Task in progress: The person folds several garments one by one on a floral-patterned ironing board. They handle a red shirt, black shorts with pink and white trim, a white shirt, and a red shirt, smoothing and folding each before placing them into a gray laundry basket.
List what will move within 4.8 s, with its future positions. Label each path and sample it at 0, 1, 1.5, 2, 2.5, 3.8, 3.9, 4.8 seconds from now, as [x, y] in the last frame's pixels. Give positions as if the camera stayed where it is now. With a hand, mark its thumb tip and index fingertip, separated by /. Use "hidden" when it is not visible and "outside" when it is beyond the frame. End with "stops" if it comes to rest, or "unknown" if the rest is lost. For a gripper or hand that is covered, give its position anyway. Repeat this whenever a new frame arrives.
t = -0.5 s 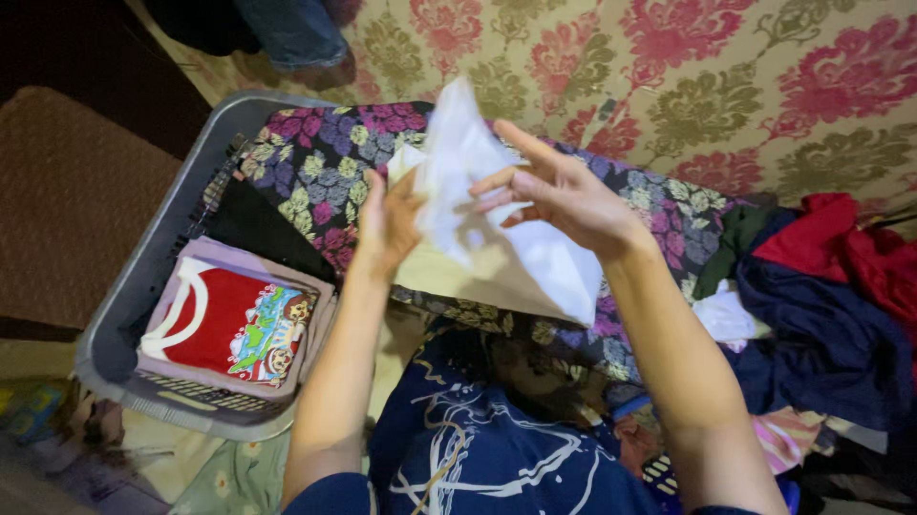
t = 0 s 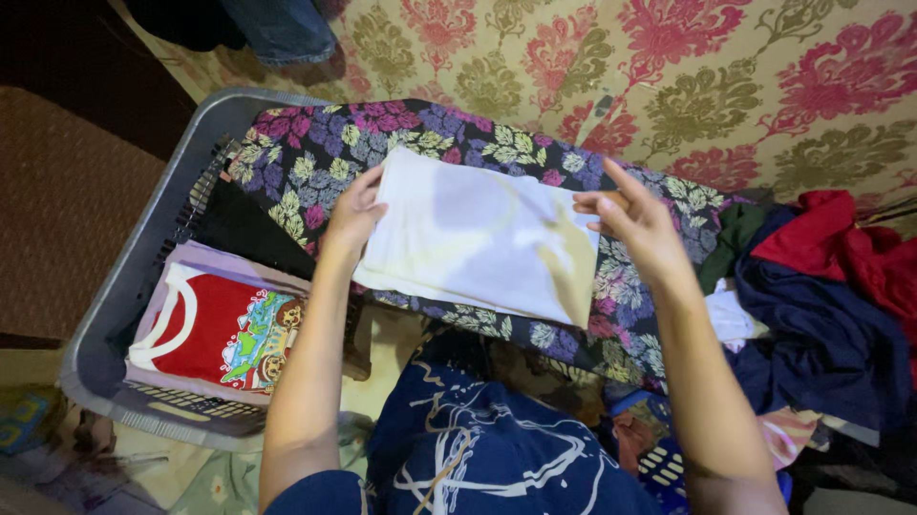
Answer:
white T-shirt: [480, 240] [473, 238] [518, 218] [521, 219] [494, 214] [227, 331] stops
red T-shirt with yellow tag: [845, 255] [845, 255] [845, 255] [845, 255] [845, 255] [845, 255] [845, 255] outside
left hand: [388, 203]/[380, 165] [477, 228]/[478, 210] [454, 158]/[491, 159] [459, 175]/[471, 162] [399, 176]/[422, 173] [340, 203]/[280, 166] [450, 191]/[406, 142] [826, 288]/[823, 280]
right hand: [599, 203]/[605, 162] [580, 236]/[571, 232] [557, 283]/[531, 268] [618, 287]/[615, 261] [557, 247]/[565, 236] [441, 209]/[432, 179] [537, 203]/[533, 173] outside

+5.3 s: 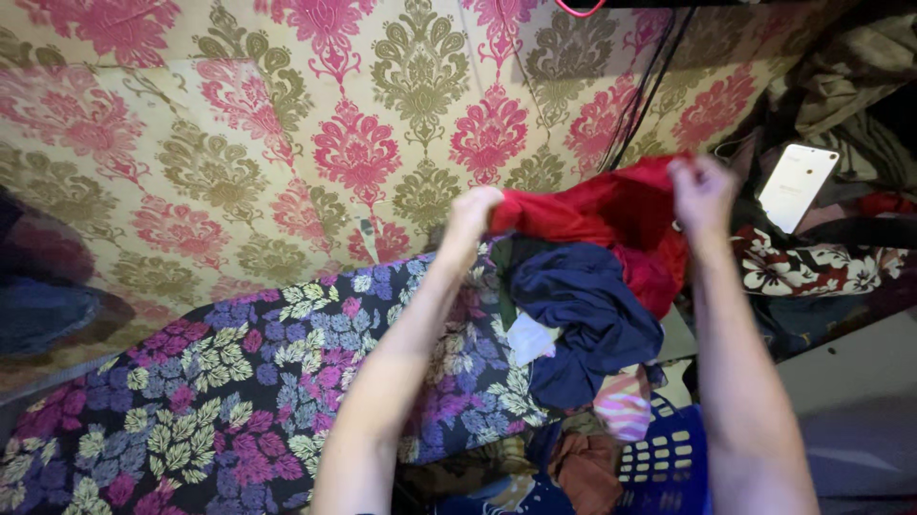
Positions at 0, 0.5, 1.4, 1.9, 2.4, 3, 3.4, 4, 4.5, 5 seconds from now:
red T-shirt with yellow tag: [609, 222] [478, 162] [251, 328] [227, 364] [242, 360] [242, 365] [172, 366] [233, 334] [360, 299] [341, 296]
left hand: [493, 196]/[501, 197] [107, 125]/[127, 113] outside [405, 341]/[387, 328] [405, 343]/[390, 332] [348, 306]/[349, 305] [278, 276]/[285, 256] [147, 273]/[118, 252] [203, 294]/[220, 292] [275, 261]/[286, 248]
right hand: [673, 163]/[673, 175] [733, 30]/[719, 14] [366, 235]/[350, 206] [414, 312]/[412, 305] [407, 309]/[407, 305] [428, 325]/[426, 320] [357, 325]/[355, 260] [367, 244]/[367, 247] [447, 194]/[441, 185] [457, 218]/[449, 203]

